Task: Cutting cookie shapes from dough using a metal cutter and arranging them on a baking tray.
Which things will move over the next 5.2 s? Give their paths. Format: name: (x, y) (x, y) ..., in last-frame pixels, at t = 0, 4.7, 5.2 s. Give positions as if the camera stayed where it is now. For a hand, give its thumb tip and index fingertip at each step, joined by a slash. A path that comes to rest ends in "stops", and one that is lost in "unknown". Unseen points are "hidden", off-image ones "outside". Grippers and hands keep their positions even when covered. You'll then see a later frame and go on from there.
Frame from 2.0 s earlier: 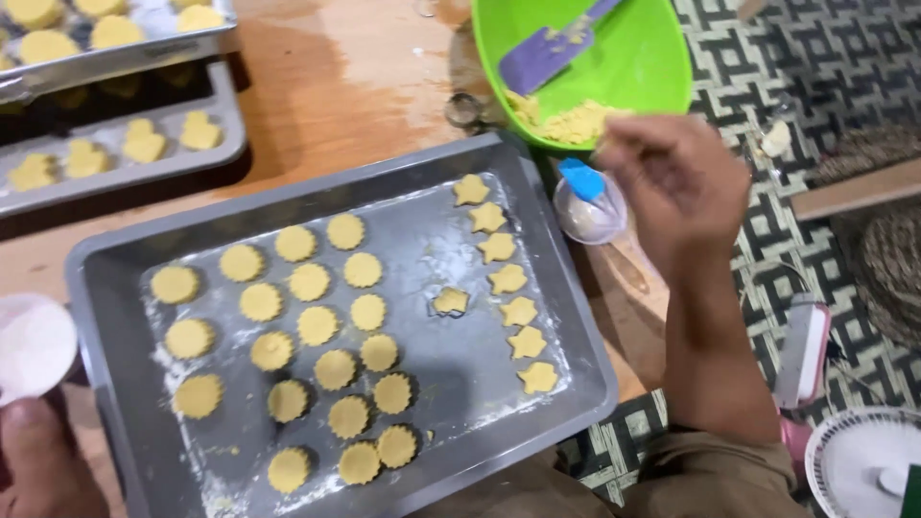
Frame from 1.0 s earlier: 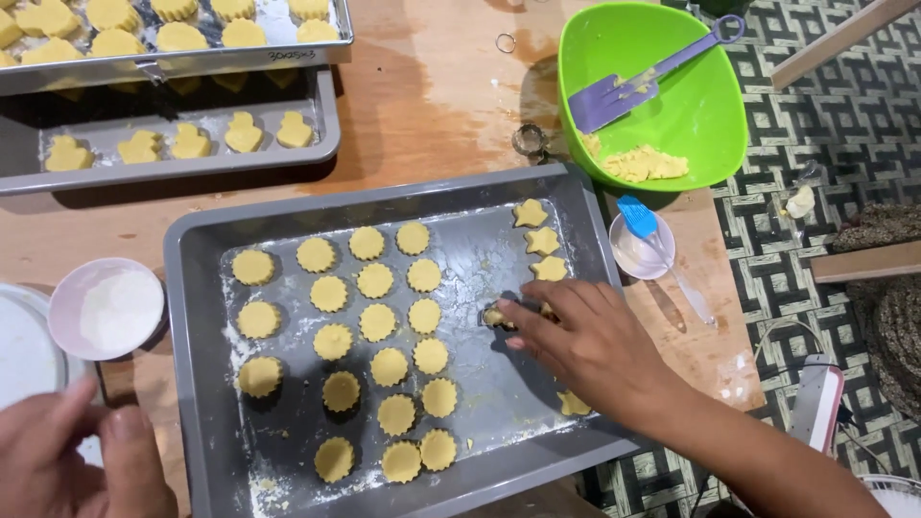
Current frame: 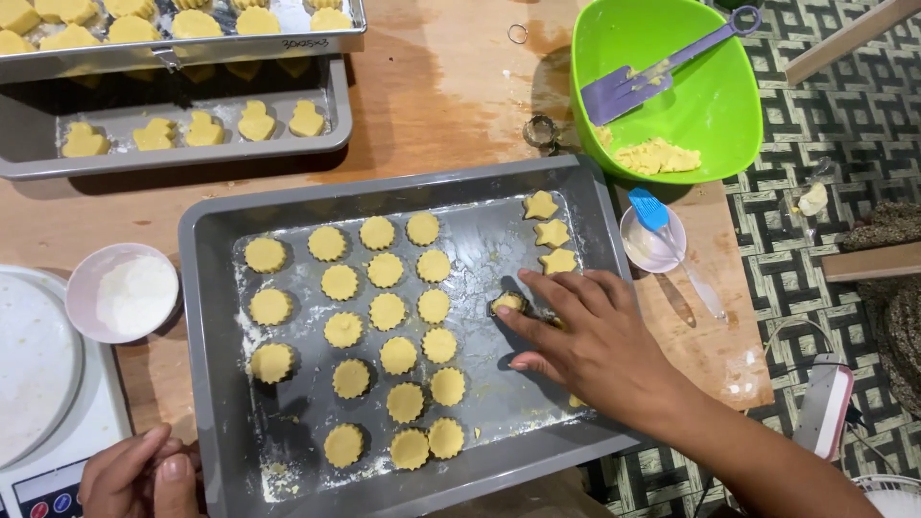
right hand: (515, 364)/(501, 308) (743, 228)/(760, 206) (682, 141)/(682, 115)

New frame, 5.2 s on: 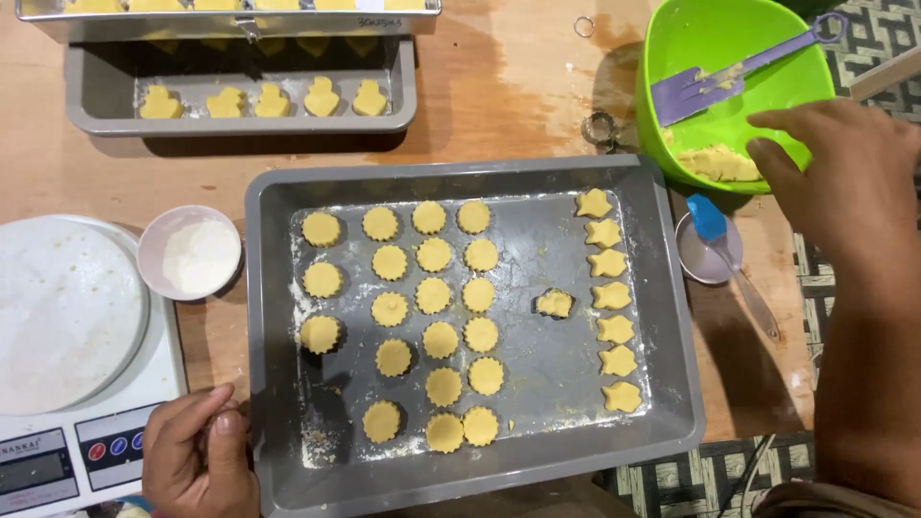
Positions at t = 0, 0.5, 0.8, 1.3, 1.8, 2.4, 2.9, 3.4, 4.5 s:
small pinch of yellow dough: hidden hidden hidden (656, 219) (554, 302) hidden hidden hidden hidden
right hand: (756, 148)/(759, 120) (703, 161)/(725, 155) (717, 155)/(717, 153) (671, 215)/(654, 206) (567, 307)/(564, 296) (632, 343)/(557, 304) (639, 333)/(567, 300) (646, 334)/(563, 295) (707, 289)/(665, 236)

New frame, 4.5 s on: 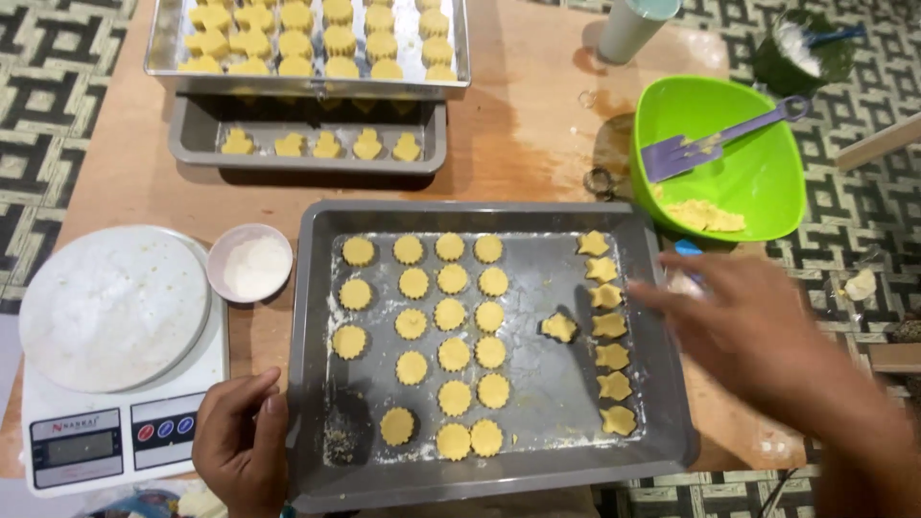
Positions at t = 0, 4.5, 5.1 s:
right hand: (683, 317)/(646, 271) (751, 345)/(776, 325) (558, 382)/(554, 325)

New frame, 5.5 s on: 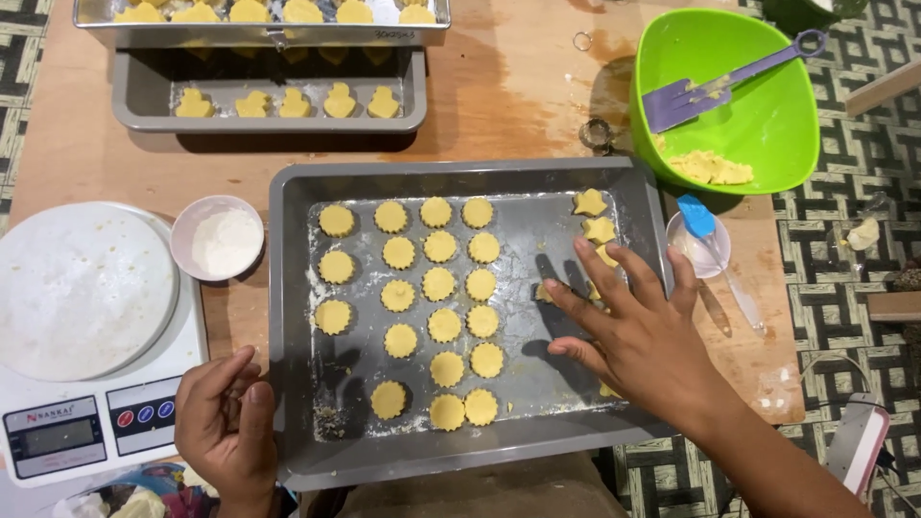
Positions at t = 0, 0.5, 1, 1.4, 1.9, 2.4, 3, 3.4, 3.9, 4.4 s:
right hand: (554, 351)/(545, 288) (554, 356)/(551, 287) (563, 350)/(558, 274) (560, 351)/(555, 275) (551, 355)/(551, 274) (549, 359)/(541, 286) (554, 357)/(542, 291) (549, 356)/(540, 288) (569, 356)/(562, 286) (572, 360)/(566, 291)

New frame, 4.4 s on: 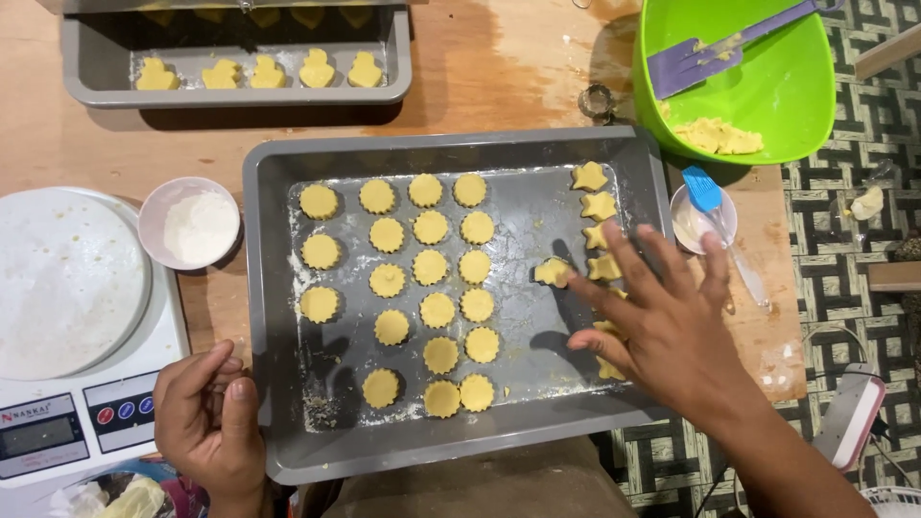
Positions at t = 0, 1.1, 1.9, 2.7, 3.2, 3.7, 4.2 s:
left hand: (237, 377)/(222, 349) (245, 378)/(237, 351) (231, 380)/(220, 351) (236, 382)/(231, 353) (234, 382)/(232, 351) (231, 374)/(235, 345) (237, 372)/(243, 342)
right hand: (571, 346)/(564, 274) (544, 357)/(548, 278) (560, 333)/(562, 260) (560, 313)/(566, 270) (563, 311)/(568, 274) (540, 332)/(525, 274) (582, 296)/(531, 265)

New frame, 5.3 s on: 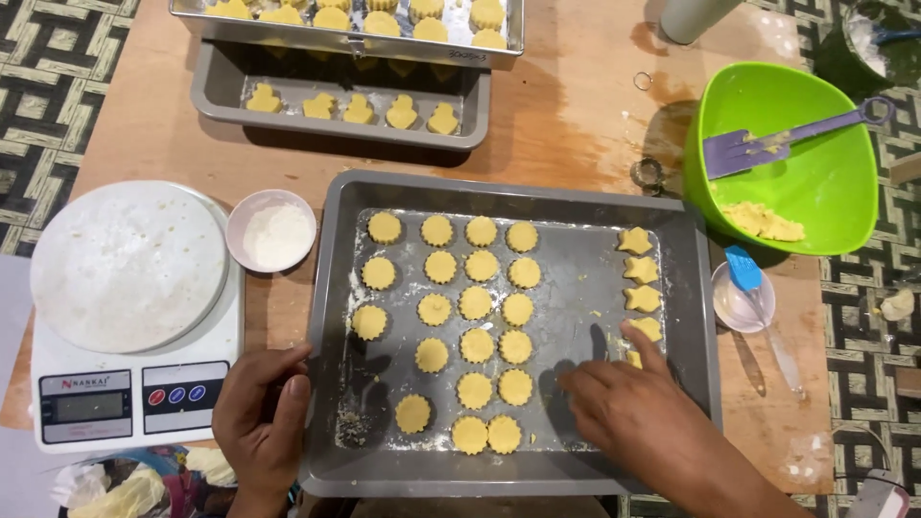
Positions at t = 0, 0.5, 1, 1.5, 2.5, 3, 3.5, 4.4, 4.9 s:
small shaped metal cookie cutter: hidden (564, 349) (564, 349) (564, 349) (564, 349) (564, 351) (638, 367) (569, 356) (507, 255)
left hand: (296, 379)/(301, 352) (295, 377)/(300, 352) (296, 376)/(299, 353) (293, 379)/(293, 357) (288, 375)/(286, 349) (194, 326)/(206, 301) unknown
right hand: (578, 404)/(562, 390) (610, 391)/(604, 363) (568, 409)/(559, 332) (565, 410)/(560, 333) (585, 423)/(590, 334) (574, 373)/(578, 330) (656, 394)/(655, 373) (602, 368)/(592, 329) (711, 250)/(749, 171)

